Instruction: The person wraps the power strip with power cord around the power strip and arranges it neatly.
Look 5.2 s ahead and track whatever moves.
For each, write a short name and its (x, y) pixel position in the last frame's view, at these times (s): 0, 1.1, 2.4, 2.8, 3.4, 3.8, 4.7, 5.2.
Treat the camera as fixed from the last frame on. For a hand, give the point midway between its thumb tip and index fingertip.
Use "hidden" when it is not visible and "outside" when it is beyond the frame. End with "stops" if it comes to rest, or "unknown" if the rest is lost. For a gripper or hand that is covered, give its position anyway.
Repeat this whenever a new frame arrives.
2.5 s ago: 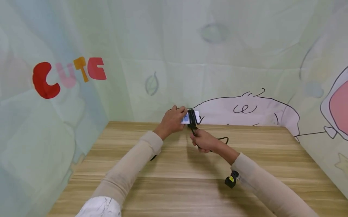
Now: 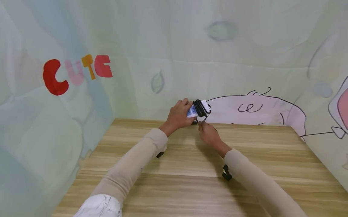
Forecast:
white power strip with black cord: (197, 109) (189, 114) (198, 114) (198, 106) (193, 105) (192, 117) (200, 129) (198, 131)
left hand: (188, 111) (178, 116) (189, 115) (191, 108) (183, 108) (182, 119) (190, 129) (189, 132)
right hand: (193, 124) (193, 127) (192, 102) (193, 108) (189, 124) (194, 131) (198, 115) (194, 117)

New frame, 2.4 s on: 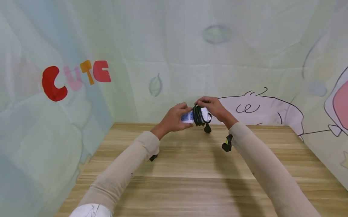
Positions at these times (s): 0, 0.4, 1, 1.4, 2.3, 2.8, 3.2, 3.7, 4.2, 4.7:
white power strip with black cord: (196, 116) (196, 107) (190, 107) (190, 118) (199, 131) stops
left hand: (187, 117) (188, 109) (181, 110) (180, 121) (189, 131) (188, 134) (189, 131) (189, 131) (190, 128) (189, 128)
right hand: (190, 104) (191, 110) (187, 126) (192, 132) (196, 116) (193, 118) (193, 118) (196, 120) stops

